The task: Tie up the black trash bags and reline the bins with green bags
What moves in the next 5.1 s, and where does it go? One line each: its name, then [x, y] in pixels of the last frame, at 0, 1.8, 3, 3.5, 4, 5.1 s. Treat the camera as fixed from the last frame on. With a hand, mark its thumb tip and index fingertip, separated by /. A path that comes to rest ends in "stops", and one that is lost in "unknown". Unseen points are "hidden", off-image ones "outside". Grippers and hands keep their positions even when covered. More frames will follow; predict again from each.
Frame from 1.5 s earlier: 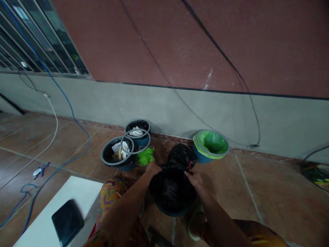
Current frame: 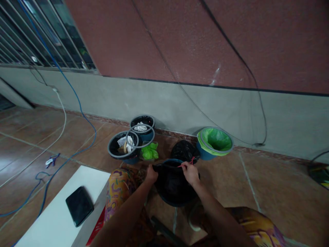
black trash bag with red drawstring: [174, 182] [178, 181] [180, 188] [178, 187] [178, 187] [181, 185]
left hand: [156, 172]/[155, 166] [164, 180]/[162, 181] [177, 173]/[177, 170] [168, 163]/[166, 161] [165, 159]/[163, 158] [176, 172]/[177, 168]
right hand: [184, 166]/[181, 166] [189, 167]/[186, 163] [172, 178]/[172, 182] [174, 177]/[172, 168] [174, 181]/[174, 185] [194, 156]/[191, 153]

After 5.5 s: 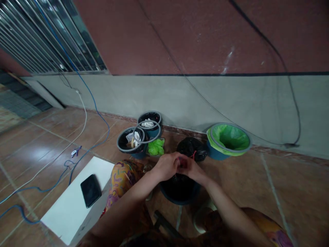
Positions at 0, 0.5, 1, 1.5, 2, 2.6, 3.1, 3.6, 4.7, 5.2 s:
left hand: [178, 161]/[185, 159] [180, 173]/[182, 169] [172, 159]/[175, 164] [175, 159]/[178, 162] [184, 177]/[185, 174] [181, 164]/[181, 173] [179, 172]/[182, 170] [178, 167]/[180, 167] [170, 171]/[170, 176] [175, 160]/[175, 167]
right hand: [175, 171]/[174, 160] [178, 162]/[181, 171] [197, 163]/[192, 159] [196, 158]/[194, 159] [180, 162]/[178, 161] [183, 168]/[182, 171] [188, 168]/[182, 168] [179, 169]/[176, 167] [192, 163]/[190, 164] [188, 164]/[187, 167]

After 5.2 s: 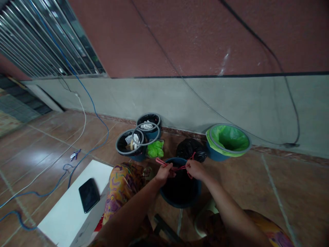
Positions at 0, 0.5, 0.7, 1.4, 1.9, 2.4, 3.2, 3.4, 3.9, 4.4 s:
left hand: [174, 163]/[174, 169] [178, 176]/[179, 169] [181, 177]/[181, 172] [179, 169]/[180, 174] [180, 171]/[179, 171] unknown
right hand: [188, 167]/[186, 169] [185, 175]/[184, 179] [182, 175]/[181, 179] [181, 172]/[175, 169] [181, 171]/[182, 174] [184, 159]/[177, 160] [177, 166]/[175, 168] [177, 169]/[176, 170] [184, 170]/[181, 172] [184, 171]/[182, 170]

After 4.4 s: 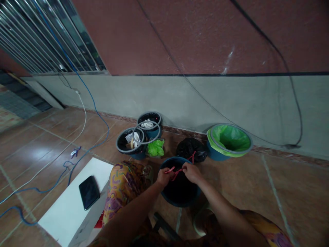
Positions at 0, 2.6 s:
black trash bag with red drawstring: [180, 185] [169, 130]
grey plastic bin rim ring: [147, 132] [141, 125]
left hand: [175, 174]/[173, 176] [148, 123]/[147, 122]
right hand: [184, 171]/[182, 170] [161, 137]/[160, 139]

